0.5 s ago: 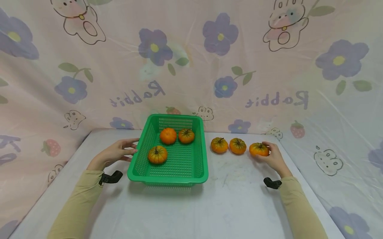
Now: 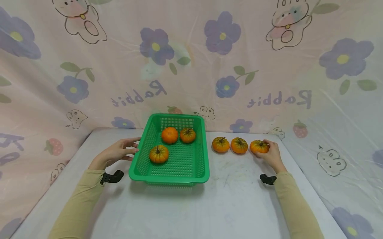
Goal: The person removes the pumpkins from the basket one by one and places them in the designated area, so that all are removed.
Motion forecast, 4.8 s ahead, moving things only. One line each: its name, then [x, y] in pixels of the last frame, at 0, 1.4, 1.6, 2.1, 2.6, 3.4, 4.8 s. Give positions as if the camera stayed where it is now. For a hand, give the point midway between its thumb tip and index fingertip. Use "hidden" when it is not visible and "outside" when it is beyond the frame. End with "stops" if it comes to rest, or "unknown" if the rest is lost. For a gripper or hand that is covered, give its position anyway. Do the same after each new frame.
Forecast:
right hand: [263, 147] [263, 137] [257, 131] [229, 118] [198, 121] [164, 137] [157, 153]

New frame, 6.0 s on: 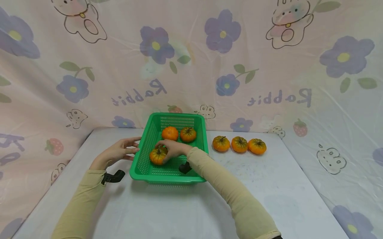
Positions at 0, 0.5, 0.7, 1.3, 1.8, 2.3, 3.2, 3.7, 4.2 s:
small orange pumpkin: [159, 155] [159, 155] [159, 154] [166, 139] [180, 134] [193, 137] [223, 146] [226, 158] [227, 161]
right hand: [160, 156] [160, 155] [160, 153] [166, 140] [180, 134] [194, 137] [226, 148] [228, 157] [229, 161]

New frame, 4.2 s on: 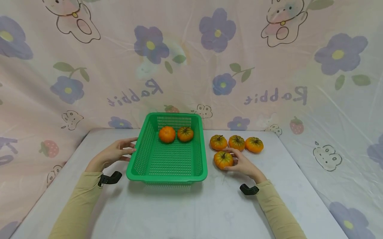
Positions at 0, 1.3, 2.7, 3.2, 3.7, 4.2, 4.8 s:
right hand: [226, 160] [235, 145] [196, 118] [187, 122] [183, 123] [180, 126] [179, 127]

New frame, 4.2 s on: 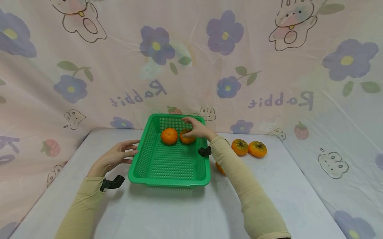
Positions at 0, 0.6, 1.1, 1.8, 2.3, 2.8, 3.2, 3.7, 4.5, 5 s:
small orange pumpkin: [187, 137] [187, 137] [188, 136] [185, 140] [183, 146] [183, 150] [181, 151] [181, 146] [193, 141] [218, 141]
right hand: [183, 128] [182, 129] [183, 125] [180, 128] [181, 144] [182, 149] [182, 150] [181, 145] [194, 140] [220, 140]

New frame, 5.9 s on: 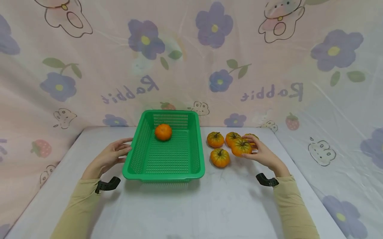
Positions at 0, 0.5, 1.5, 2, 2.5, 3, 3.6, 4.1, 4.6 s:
small orange pumpkin: [241, 147] [243, 156] [239, 157] stops
right hand: [243, 146] [246, 155] [243, 156] [243, 156] [244, 157] [248, 145] [229, 126] [208, 122] [192, 122]

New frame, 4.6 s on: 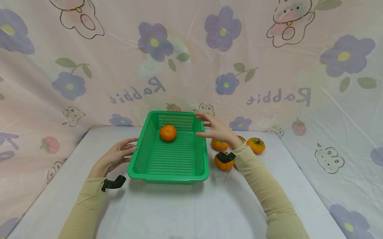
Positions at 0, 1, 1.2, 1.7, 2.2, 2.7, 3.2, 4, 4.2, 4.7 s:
small orange pumpkin: [168, 133] [168, 133] [168, 133] [168, 133] [168, 133] [162, 135] [161, 137] [158, 138] [157, 139] [156, 141]
right hand: [197, 124] [176, 121] [174, 121] [173, 120] [171, 121] [164, 127] [166, 128] [163, 135] [162, 136] [157, 139]

